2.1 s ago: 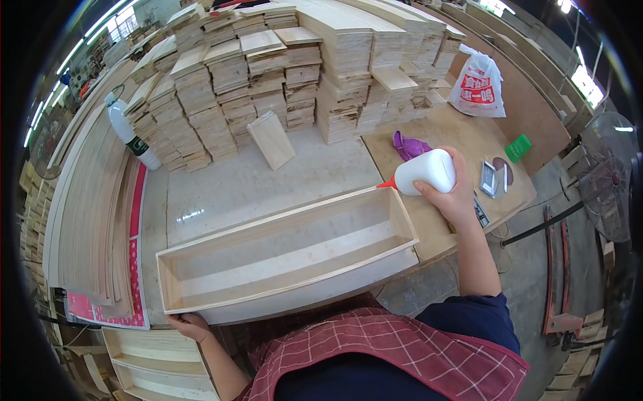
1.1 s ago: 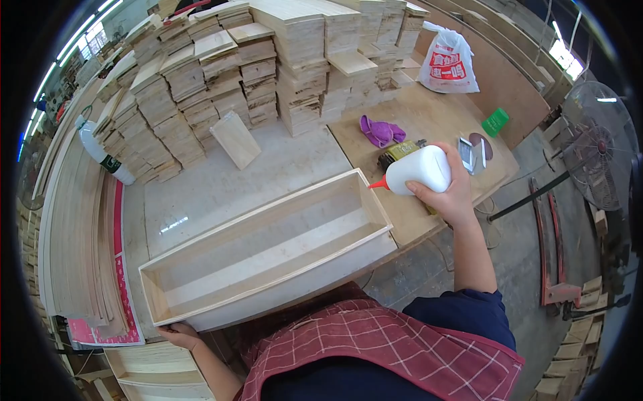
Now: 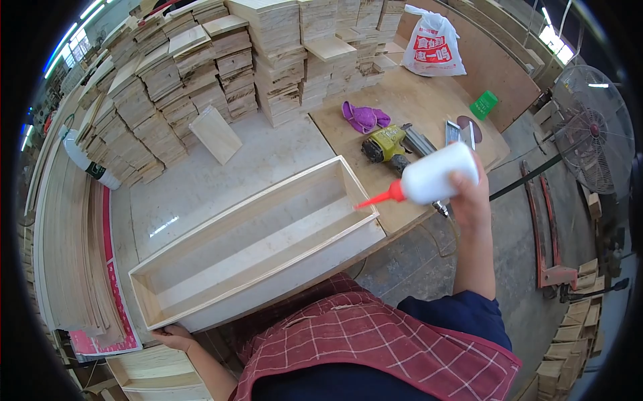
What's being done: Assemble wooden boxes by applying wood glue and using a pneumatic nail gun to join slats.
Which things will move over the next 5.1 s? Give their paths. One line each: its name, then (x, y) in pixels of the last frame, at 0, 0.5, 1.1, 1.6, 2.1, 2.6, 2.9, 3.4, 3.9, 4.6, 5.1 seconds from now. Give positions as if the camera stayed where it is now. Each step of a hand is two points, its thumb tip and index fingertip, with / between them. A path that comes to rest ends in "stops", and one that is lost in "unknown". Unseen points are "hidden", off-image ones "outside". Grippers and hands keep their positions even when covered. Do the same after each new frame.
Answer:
white glue bottle with red nozzle: (435, 175) (409, 107) (412, 103) (405, 107) stops
long wooden box frame: (257, 248) (252, 239) (245, 253) (243, 244) (243, 244) (243, 244) (243, 244) (243, 244) (243, 244) (243, 244) (269, 285)
thin pinkish plywood panel: (52, 211) (52, 211) (52, 211) (52, 211) (53, 210) (34, 206) hidden (252, 231) (257, 239) (252, 239) (261, 227)
left hand: (161, 325)/(150, 322) (164, 324)/(151, 324) (170, 320)/(162, 318) (69, 341)/(65, 339) unknown
right hand: (454, 173)/(452, 144) (416, 102)/(406, 93) (421, 97)/(413, 92) (462, 133)/(457, 131) (467, 139)/(462, 143) (457, 144)/(453, 149) (439, 136)/(437, 141) (421, 143)/(392, 139) (363, 181)/(364, 168) (353, 184)/(354, 171) (372, 175)/(370, 164)

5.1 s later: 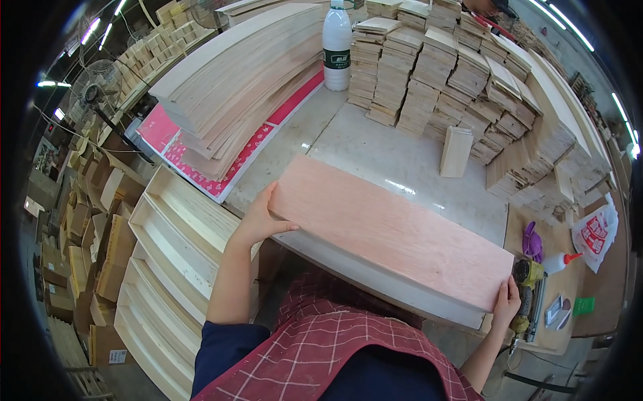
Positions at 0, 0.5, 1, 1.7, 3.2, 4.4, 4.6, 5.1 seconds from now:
long wooden box frame: (378, 278) (385, 270) (400, 267) (387, 248) stops
thin pinkish plywood panel: (392, 231) (395, 223) (400, 225) (382, 214) (388, 219) (380, 214) stops
left hand: (297, 228)/(276, 182) (265, 177)/(260, 161) (278, 163)/(274, 140) (459, 289)/(487, 242) (463, 288)/(490, 257) (463, 288)/(488, 241) stops
right hand: (505, 284)/(510, 276) (498, 270)/(500, 265) (484, 260)/(486, 255) (480, 259)/(486, 247) (468, 293)/(481, 284) (494, 229)/(490, 229) (495, 230)/(492, 230) (520, 294)/(537, 286)

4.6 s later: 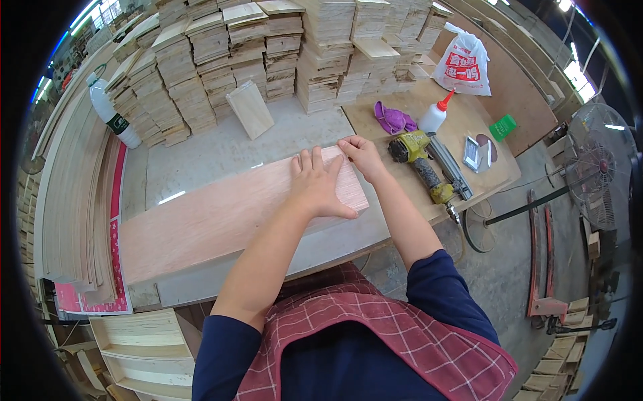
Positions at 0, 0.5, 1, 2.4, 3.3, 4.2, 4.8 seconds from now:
yellow-green pneumatic nail gun: (428, 163) (425, 161) (431, 145) (395, 168) (409, 208) (392, 167) (431, 177)
left hand: (347, 215)/(336, 157) (350, 215)/(335, 157) (353, 212)/(336, 160) (355, 212)/(337, 158) (352, 209)/(334, 160) (347, 218)/(345, 167) (250, 256)/(248, 185)
right hand: (338, 142)/(336, 145) (420, 169)/(431, 148) (425, 149)/(431, 147) (404, 182)/(412, 181) (417, 230)/(420, 227) (404, 188)/(404, 178) (436, 198)/(439, 190)

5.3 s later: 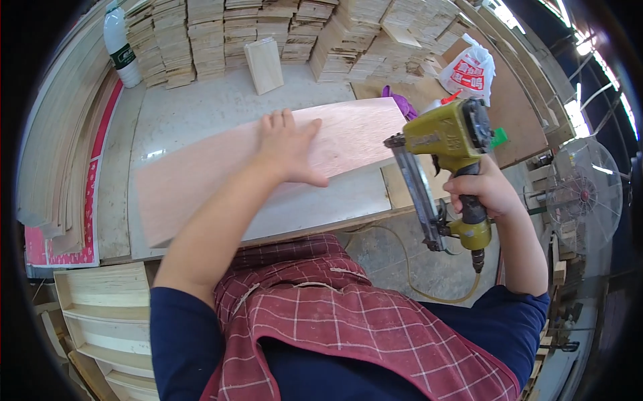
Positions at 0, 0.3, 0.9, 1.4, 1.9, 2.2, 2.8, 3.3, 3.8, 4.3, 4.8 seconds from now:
long wooden box frame: (281, 187) (279, 185) (279, 185) (279, 185) (279, 185) (279, 185) (294, 173) (306, 167) stops
thin pinkish plywood panel: (271, 165) (279, 165) (278, 167) (276, 171) (271, 176) (270, 173) (281, 162) (286, 160) (283, 160) (269, 165) (268, 165)
yellow-green pneumatic nail gun: (447, 162) (425, 174) (420, 170) (396, 109) (379, 103) (380, 100) (369, 169) (353, 186) (349, 163) (306, 109) (303, 111)
left hand: (317, 185)/(314, 124) (334, 182)/(326, 127) (334, 182)/(327, 127) (319, 191)/(314, 129) (320, 189)/(315, 129) (316, 191)/(311, 129) (267, 207)/(263, 141) (275, 203)/(270, 141) (276, 203)/(263, 141) (262, 210)/(249, 148) (263, 210)/(248, 149)
right hand: (449, 186)/(447, 176) (427, 192)/(426, 190) (421, 191)/(422, 190) (396, 121)/(400, 124) (379, 113)/(386, 114) (380, 110)/(385, 112) (383, 201)/(385, 191) (362, 218)/(367, 214) (355, 188)/(362, 185) (309, 122)/(318, 121) (305, 125)/(315, 126)

